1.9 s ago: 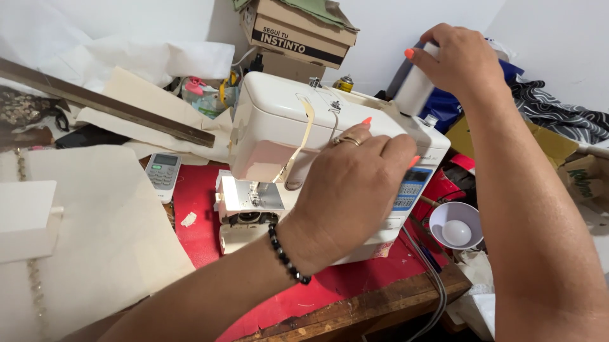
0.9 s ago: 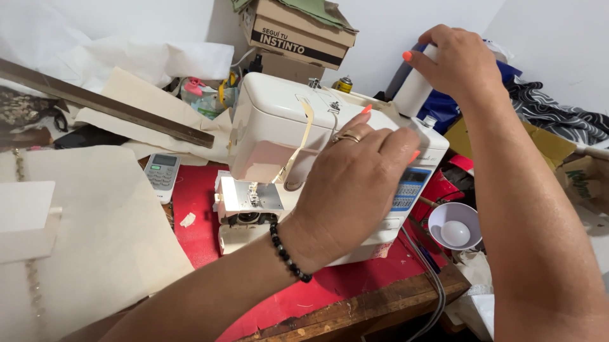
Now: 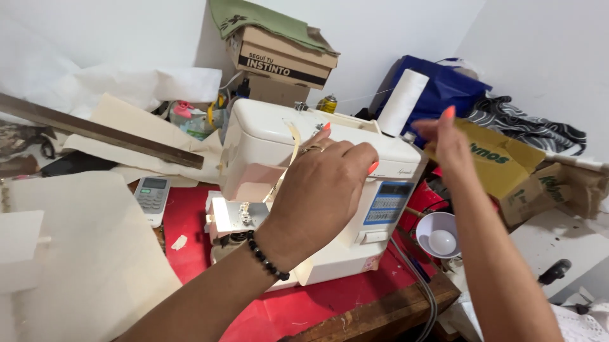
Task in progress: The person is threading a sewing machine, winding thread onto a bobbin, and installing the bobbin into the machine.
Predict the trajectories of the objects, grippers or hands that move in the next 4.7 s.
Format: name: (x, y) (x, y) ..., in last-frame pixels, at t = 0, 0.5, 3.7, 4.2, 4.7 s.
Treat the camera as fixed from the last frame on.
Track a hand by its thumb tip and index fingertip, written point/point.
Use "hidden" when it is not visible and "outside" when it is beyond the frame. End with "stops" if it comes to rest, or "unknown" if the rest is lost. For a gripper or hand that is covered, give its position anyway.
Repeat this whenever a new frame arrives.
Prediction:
bobbin with white thread: (409, 137) (409, 133) hidden hidden (328, 326)
cream fabric with gold trim: (76, 256) (76, 256) (76, 256) (76, 256) outside
left hand: (353, 167)/(363, 175) (366, 173)/(368, 178) (68, 281)/(65, 292) unknown
right hand: (453, 109)/(415, 124) (414, 134)/(404, 136) unknown

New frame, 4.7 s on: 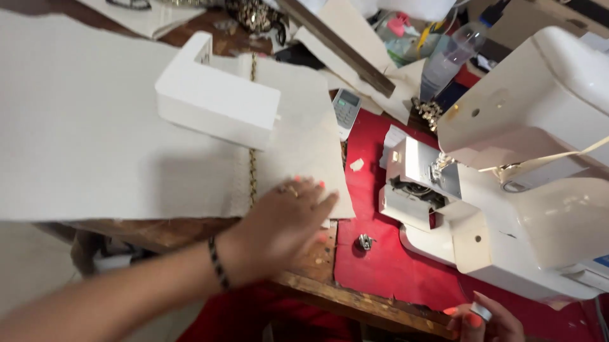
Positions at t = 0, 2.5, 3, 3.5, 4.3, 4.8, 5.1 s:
bobbin with white thread: (481, 312) (463, 304) (469, 304) (421, 321) (402, 283) (397, 272) (400, 265)
metal bobbin case: (364, 243) (364, 243) (364, 243) (364, 243) (398, 269) (397, 258) (396, 263)
cream fabric with gold trim: (152, 147) (186, 159) (234, 160) stops
white plastic extension tray: (217, 100) (175, 87) (194, 91) (216, 96) stops
left hand: (326, 232)/(336, 197) (147, 164)/(124, 106) unknown
right hand: (475, 311)/(474, 292) (459, 311)/(456, 288) (468, 310)/(456, 290) (404, 320)/(414, 303) (400, 291)/(412, 279) (404, 277)/(406, 268) (404, 272)/(414, 267)

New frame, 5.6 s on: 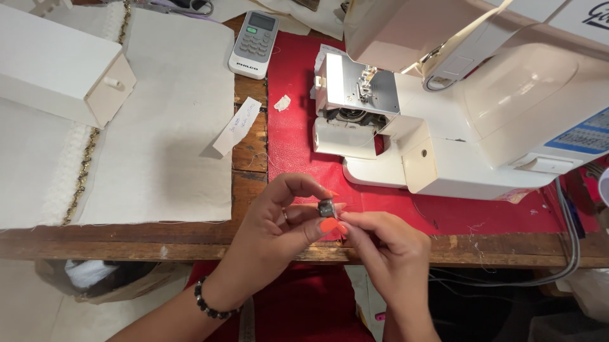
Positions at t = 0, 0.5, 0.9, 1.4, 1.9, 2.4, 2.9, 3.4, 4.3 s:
metal bobbin case: (326, 208) (329, 222) (335, 230) (340, 234) (365, 214) (397, 187) (440, 151) (357, 115) (371, 122)
left hand: (329, 223)/(322, 199) (330, 233)/(330, 213) (337, 238)/(342, 224) (339, 247)/(337, 223) (327, 221)/(342, 206) outside (433, 175)/(442, 163) (350, 127)/(344, 129) (358, 120)/(352, 127)
right hand: (344, 227)/(343, 220) (349, 260)/(352, 251) (374, 262)/(371, 259) (389, 264)/(385, 260) (388, 290)/(385, 281) outside (599, 177)/(596, 172) (383, 123)/(387, 126) (409, 125)/(411, 129)

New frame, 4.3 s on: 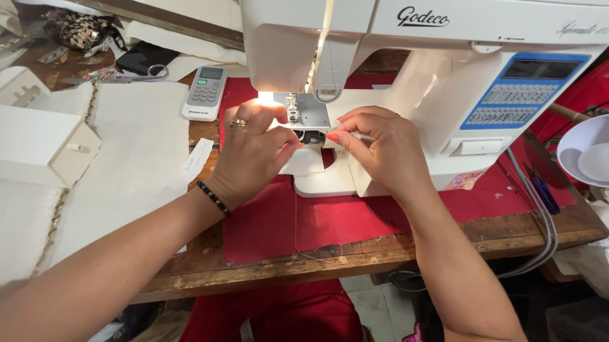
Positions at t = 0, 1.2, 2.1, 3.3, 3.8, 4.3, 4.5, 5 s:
metal bobbin case: (309, 138) (301, 134) hidden (286, 135) hidden hidden hidden hidden
white hinged bobbin cover: (304, 161) (304, 161) (304, 161) (301, 154) (306, 143) (311, 133) stops
left hand: (294, 138)/(288, 145) (294, 127)/(273, 83) (309, 140)/(297, 123) (265, 158)/(258, 164) (295, 148)/(315, 140) (272, 106)/(267, 118) (273, 106)/(267, 114) (284, 138)/(303, 126)
right hand: (333, 134)/(336, 137) (327, 131)/(333, 134) (329, 134)/(335, 139) (322, 139)/(325, 143) (294, 175)/(302, 173) (317, 103)/(325, 96) (314, 93)/(325, 87) (302, 151)/(306, 149)

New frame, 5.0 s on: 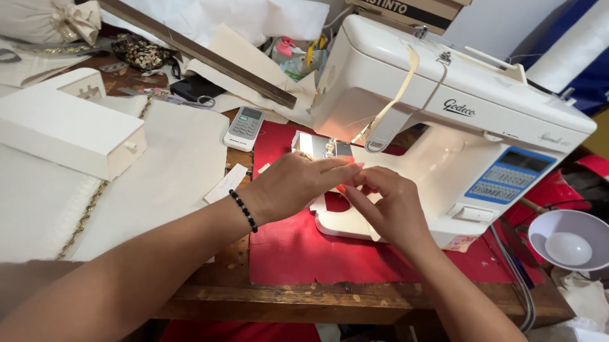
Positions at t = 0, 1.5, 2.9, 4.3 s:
left hand: (334, 175)/(354, 167) (324, 158)/(318, 173) (324, 158)/(321, 169) (326, 152)/(319, 167)
right hand: (343, 189)/(346, 188) (366, 125)/(360, 126) (351, 128)/(349, 127) (343, 133)/(344, 133)

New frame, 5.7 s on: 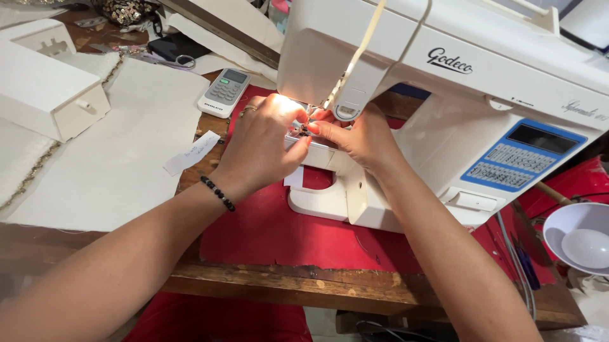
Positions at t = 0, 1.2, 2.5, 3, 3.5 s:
left hand: (302, 141)/(303, 125) (302, 151)/(296, 115) (301, 150)/(298, 150) (298, 150)/(294, 135) (285, 149)/(286, 130)
right hand: (305, 125)/(314, 117) (377, 92)/(375, 87) (367, 110)/(354, 116) (359, 125)/(358, 123) (327, 145)/(316, 138)

